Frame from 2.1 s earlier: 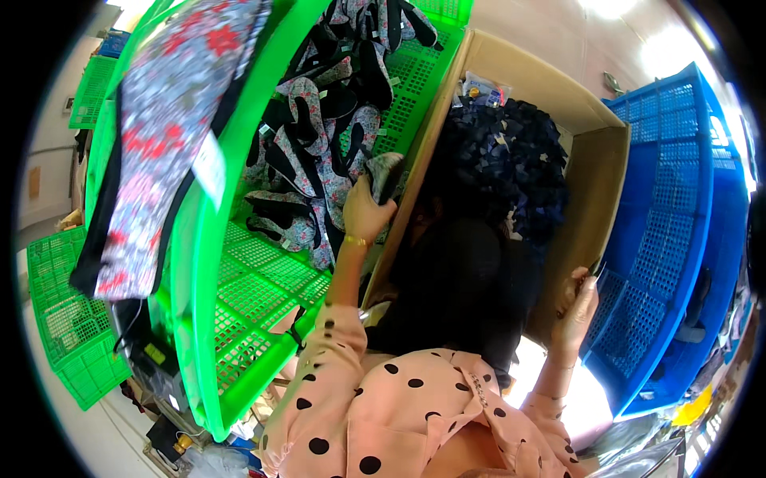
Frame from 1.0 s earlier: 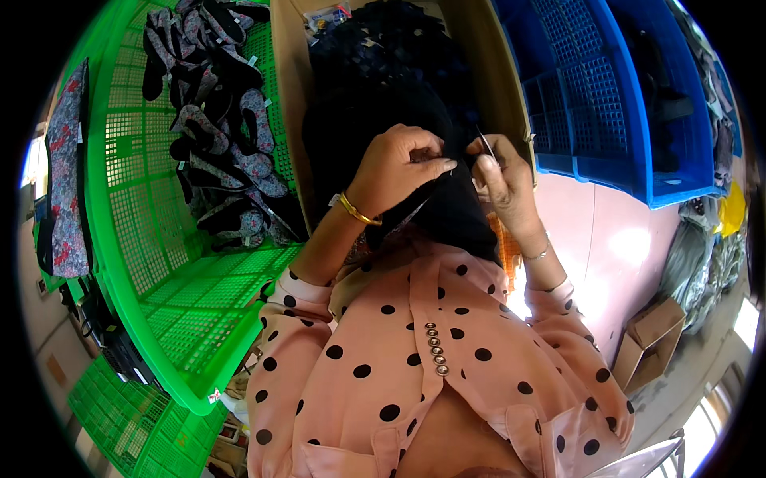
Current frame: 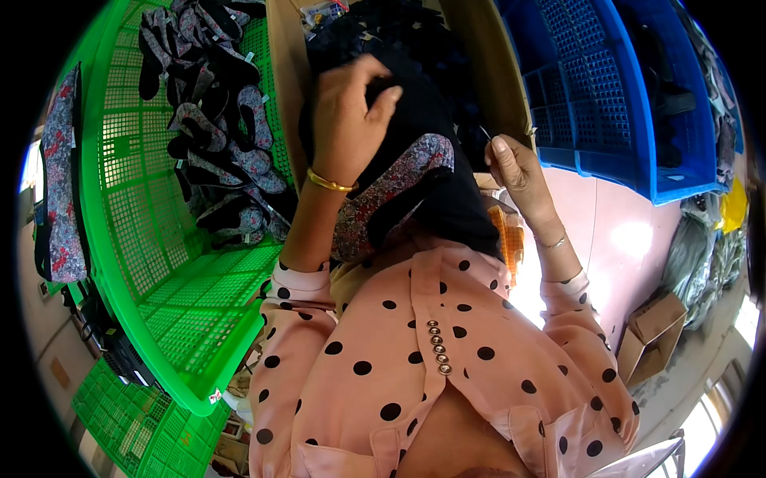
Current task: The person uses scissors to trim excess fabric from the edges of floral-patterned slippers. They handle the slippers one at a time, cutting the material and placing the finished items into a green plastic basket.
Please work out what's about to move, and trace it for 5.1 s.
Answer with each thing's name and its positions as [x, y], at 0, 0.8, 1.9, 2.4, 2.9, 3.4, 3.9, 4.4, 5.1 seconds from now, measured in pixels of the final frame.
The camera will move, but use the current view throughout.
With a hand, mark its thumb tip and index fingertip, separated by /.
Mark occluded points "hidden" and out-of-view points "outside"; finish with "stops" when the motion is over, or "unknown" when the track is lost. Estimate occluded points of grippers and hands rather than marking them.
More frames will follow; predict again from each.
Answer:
small metal scissors: [490, 139] [474, 168] [450, 131] [465, 170] [461, 179] [468, 227] [446, 226] [429, 193] [441, 163]
floral slipper with black sole: [393, 194] [408, 186] [407, 169] [425, 206] [435, 221] [462, 275] [423, 273] [404, 213] [409, 186]
left hand: [398, 95]/[386, 89] [417, 148]/[411, 148] [402, 192]/[394, 174] [424, 182]/[426, 170] [435, 200]/[442, 189] [435, 260]/[451, 243] [423, 319]/[428, 260] [396, 231]/[398, 211] [358, 164]/[364, 158]
right hand: [495, 141]/[490, 167] [468, 181]/[488, 179] [454, 131]/[447, 141] [452, 186]/[478, 163] [460, 189]/[488, 176] [477, 264]/[433, 237] [434, 276]/[431, 244] [417, 230]/[424, 201] [440, 165]/[442, 145]

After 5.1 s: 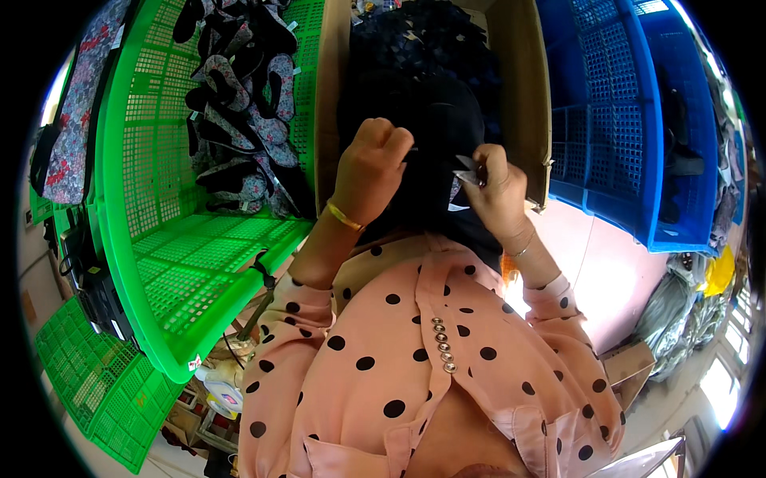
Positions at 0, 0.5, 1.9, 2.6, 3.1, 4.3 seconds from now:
small metal scissors: [472, 171] [501, 170] [469, 161] [482, 135] [480, 235] [498, 234]
floral slipper with black sole: [438, 185] [442, 184] [451, 181] [439, 158] [407, 175] [441, 229]
left hand: [395, 153]/[405, 148] [420, 164]/[428, 143] [454, 152]/[447, 146] [423, 171]/[407, 135] [363, 125]/[371, 108] [423, 194]/[408, 206]
right hand: [469, 172]/[478, 155] [491, 178]/[506, 176] [463, 171]/[486, 171] [458, 144]/[459, 136] [454, 247]/[470, 190] [475, 244]/[474, 226]

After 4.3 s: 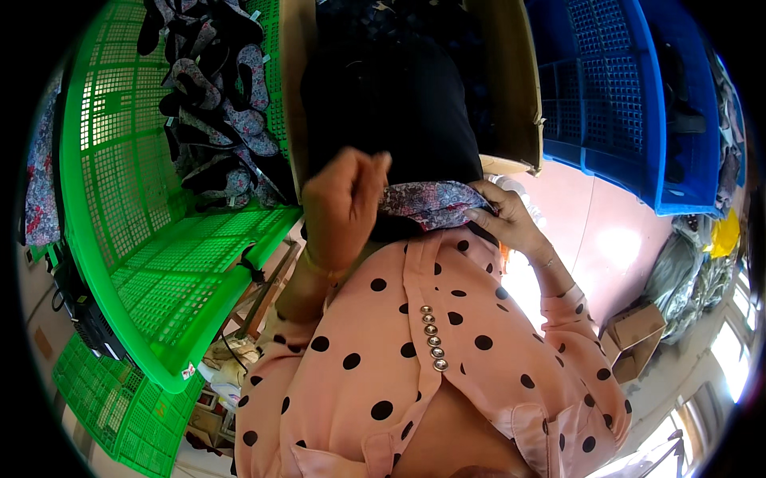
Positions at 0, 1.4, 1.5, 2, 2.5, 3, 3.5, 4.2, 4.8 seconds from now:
small metal scissors: [488, 203] [458, 180] [453, 179] [483, 187] [488, 182] [505, 191] [479, 255] [441, 63] [474, 122]
floral slipper with black sole: [425, 203] [430, 205] [430, 204] [419, 193] [397, 168] [429, 196] [449, 260] [424, 73] [422, 123]
left hand: [396, 168]/[381, 183] [415, 175]/[419, 169] [415, 174]/[420, 167] [381, 168]/[374, 150] [455, 234]/[425, 196] [451, 251]/[425, 220] [456, 289]/[443, 261] [416, 76]/[410, 61] [412, 137]/[427, 96]
right hand: [464, 216]/[461, 196] [459, 193]/[480, 184] [451, 191]/[475, 184] [461, 199]/[467, 183] [462, 185]/[468, 180] [466, 201]/[481, 160] [458, 294]/[460, 269] [427, 83]/[439, 77] [460, 144]/[476, 112]

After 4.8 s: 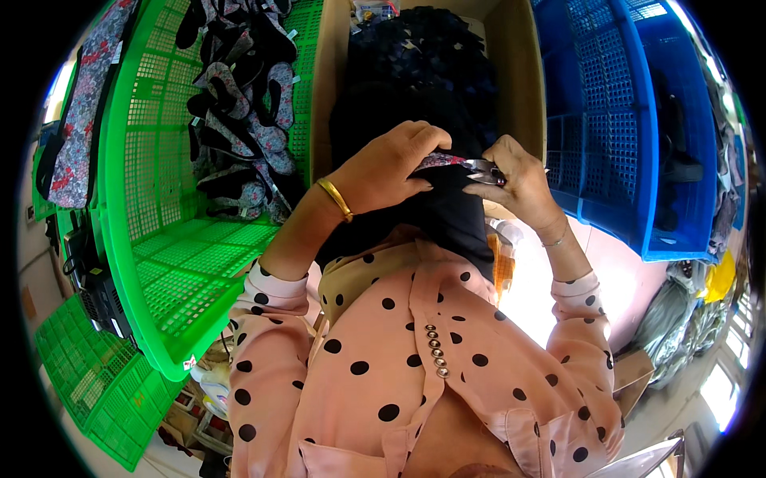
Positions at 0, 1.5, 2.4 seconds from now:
small metal scissors: [483, 171] [525, 93] [497, 222]
floral slipper with black sole: hidden [331, 137] [438, 234]
left hand: [428, 179]/[447, 145] [332, 158]/[320, 154] [415, 248]/[414, 212]
right hand: [469, 189]/[486, 162] [536, 95]/[516, 111] [469, 235]/[472, 218]

